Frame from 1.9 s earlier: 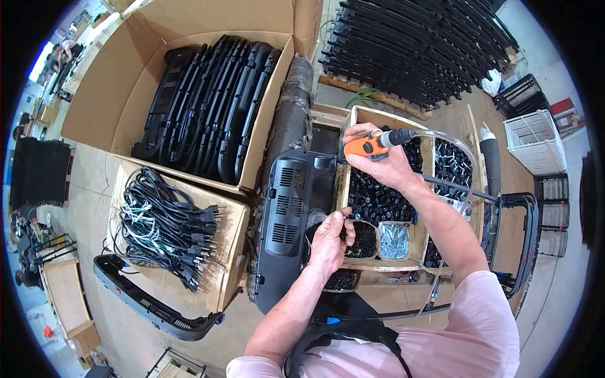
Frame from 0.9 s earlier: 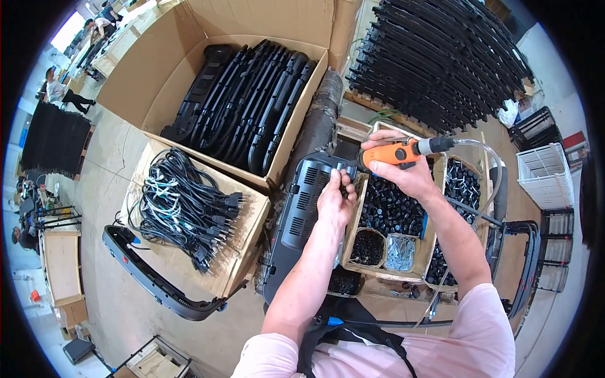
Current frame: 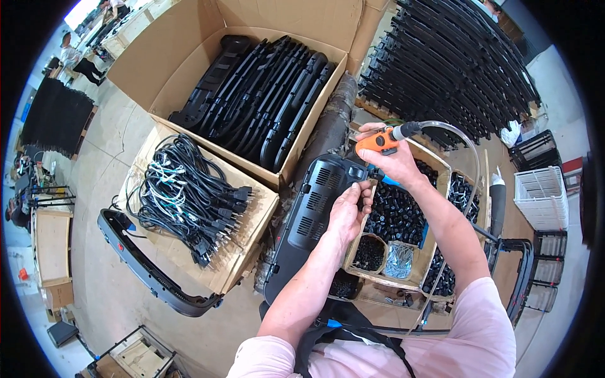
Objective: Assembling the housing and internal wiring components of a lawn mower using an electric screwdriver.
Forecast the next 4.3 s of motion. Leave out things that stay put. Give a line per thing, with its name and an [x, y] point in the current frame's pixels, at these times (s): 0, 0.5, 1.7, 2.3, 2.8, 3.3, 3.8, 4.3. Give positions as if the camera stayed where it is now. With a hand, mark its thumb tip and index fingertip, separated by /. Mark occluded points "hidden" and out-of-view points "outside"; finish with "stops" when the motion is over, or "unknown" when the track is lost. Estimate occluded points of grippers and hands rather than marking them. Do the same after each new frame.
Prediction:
orange pneumatic screwdriver: [379, 143] [371, 142] [369, 161] [343, 151] [333, 157] [406, 209] outside [391, 329]
black frame with vented housing: [308, 215] [308, 215] [308, 215] [308, 215] [308, 215] [308, 215] [308, 215] [301, 230]
handful of small black screws: [360, 201] [353, 202] [327, 193] [341, 214] [341, 258] [322, 283] hidden hidden
left hand: [355, 184]/[369, 184] [352, 185]/[354, 185] [313, 174]/[324, 175] [330, 198]/[343, 197] [335, 243]/[347, 243] [321, 270]/[330, 268] [350, 281]/[349, 273] [355, 319]/[336, 311]
right hand: [361, 153]/[363, 131] [357, 154]/[356, 142] [347, 177]/[344, 148] [322, 167]/[322, 141] [317, 174]/[315, 157] [378, 223]/[387, 189] outside/[456, 364] [388, 321]/[386, 317]

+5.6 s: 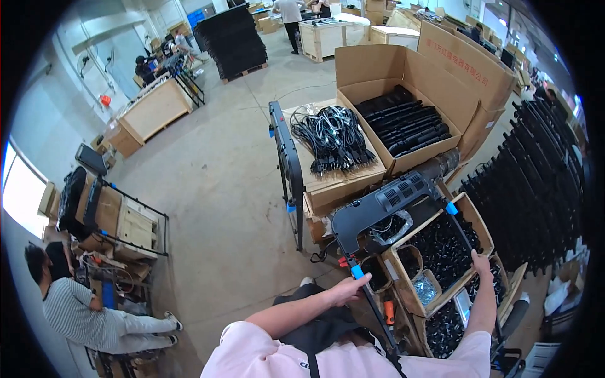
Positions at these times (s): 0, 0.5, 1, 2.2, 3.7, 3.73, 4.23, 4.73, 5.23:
black frame with vented housing: [386, 202] [342, 134] [209, 63] [284, 173] [261, 154] stops
left hand: [369, 277]/[369, 286] [328, 250]/[337, 259] [211, 146]/[226, 147] [267, 147]/[268, 143] [283, 202]/[290, 210] [280, 211]/[284, 221] [306, 247]/[300, 253] [330, 294]/[321, 296] [329, 295]/[323, 297]
right hand: [474, 250]/[473, 261] [528, 216]/[529, 225] [429, 191]/[455, 165] [292, 248]/[298, 243] [313, 278]/[324, 281] [317, 286]/[327, 290] outside outside outside

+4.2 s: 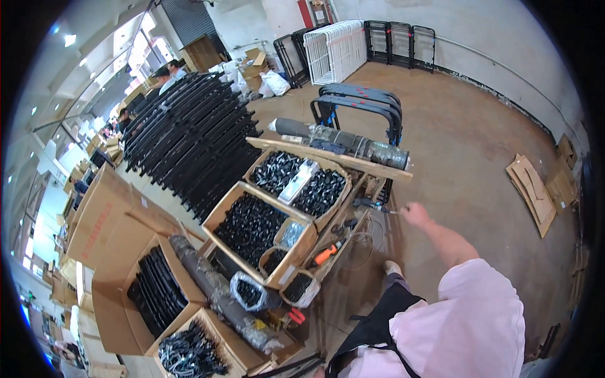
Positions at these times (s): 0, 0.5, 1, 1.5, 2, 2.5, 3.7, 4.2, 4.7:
black frame with blue clips: [359, 88] [359, 88] [364, 91] [396, 91] [434, 114] [433, 132] [207, 289] [211, 296] [241, 252]
black pneumatic drill: [369, 203] [369, 203] [369, 203] [369, 203] [369, 203] [369, 203] [369, 203] [362, 205] [383, 195]
left hand: [307, 356]/[317, 358] [339, 315]/[345, 321] [338, 316]/[343, 320] [351, 237]/[352, 240] [441, 134]/[443, 142] [449, 141]/[446, 148] [243, 329]/[243, 335] [235, 333]/[225, 338] [296, 209]/[295, 209]
right hand: [404, 210]/[406, 210] [398, 104]/[401, 101] [390, 102]/[393, 104] [412, 110]/[417, 117] [460, 179]/[452, 184] [436, 203]/[430, 208] [378, 160]/[376, 162] [367, 213]/[371, 206] [391, 200]/[392, 197]

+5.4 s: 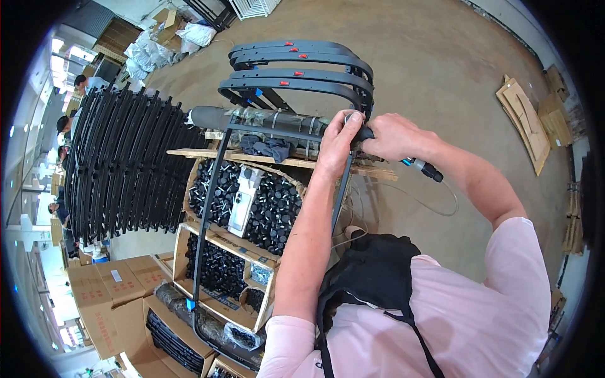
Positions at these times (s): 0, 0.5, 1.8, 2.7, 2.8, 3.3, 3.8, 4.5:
black pneumatic drill: [365, 135] [362, 133] [368, 140] [198, 112] [202, 111] [203, 111] [204, 110] [202, 115]
left hand: [353, 113]/[364, 116] [355, 116]/[362, 117] [369, 119]/[374, 121] [192, 102]/[200, 101] [193, 103]/[202, 102] [194, 102]/[202, 102] [194, 103]/[203, 104] [193, 106]/[202, 107]
right hand: [372, 146]/[383, 146] [367, 146]/[383, 147] [373, 159]/[377, 155] [204, 119]/[216, 118] [206, 120]/[218, 117] [208, 119]/[220, 116] [212, 118]/[225, 113] [214, 122]/[222, 120]

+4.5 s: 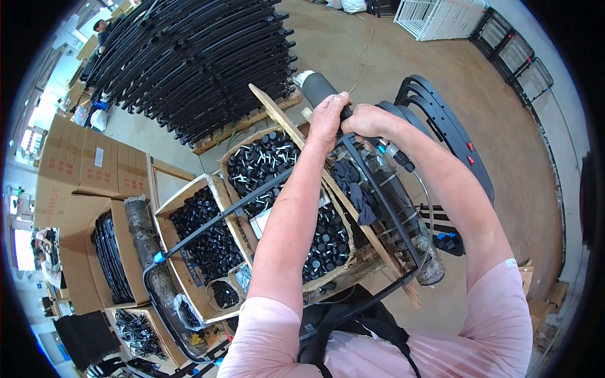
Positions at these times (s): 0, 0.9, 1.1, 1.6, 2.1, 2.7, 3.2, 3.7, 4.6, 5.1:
black pneumatic drill: [346, 114] [338, 96] [255, 165] [202, 199] [208, 195] [228, 186] [211, 175] [243, 253] [301, 361] [301, 358]
left hand: [345, 94]/[351, 103] [292, 158]/[301, 161] [221, 173]/[238, 162] [195, 179]/[205, 183] [200, 175]/[211, 181] [216, 171]/[224, 168] [203, 170]/[214, 169] [241, 248]/[251, 237] [300, 361]/[304, 354] [298, 357]/[303, 351]
right hand: [349, 134]/[356, 137] [334, 119]/[342, 125] [260, 187]/[276, 178] [204, 215]/[222, 216] [211, 211]/[227, 217] [222, 208]/[225, 204] [229, 200]/[224, 192] [248, 276]/[257, 267] [307, 371]/[319, 360] [304, 370]/[313, 352]

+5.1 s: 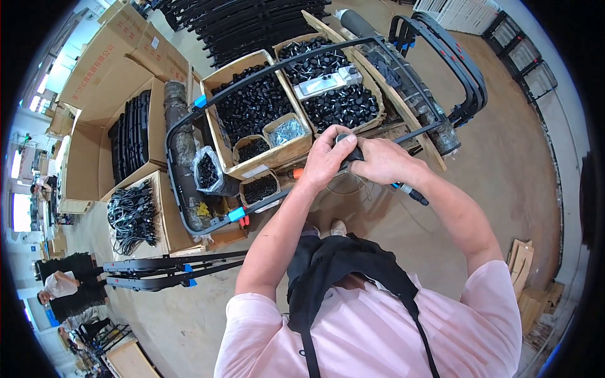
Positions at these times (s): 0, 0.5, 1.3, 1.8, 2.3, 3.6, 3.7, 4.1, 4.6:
black pneumatic drill: [352, 151] [352, 155] [353, 161] [363, 156] [359, 150] [232, 153] [228, 149] stops
left hand: [353, 138]/[355, 139] [352, 144]/[351, 144] [351, 151]/[350, 151] [362, 149]/[359, 147] [363, 137]/[361, 137] [221, 138]/[227, 153] [216, 133]/[220, 150] [216, 130]/[219, 145] [216, 128]/[217, 144]
right hand: [356, 166]/[362, 155] [358, 171]/[357, 149] [359, 177]/[357, 152] [366, 176]/[360, 166] [366, 167]/[360, 161] [241, 161]/[227, 141] [234, 155]/[222, 136] [233, 152]/[223, 132] [233, 151]/[225, 129]

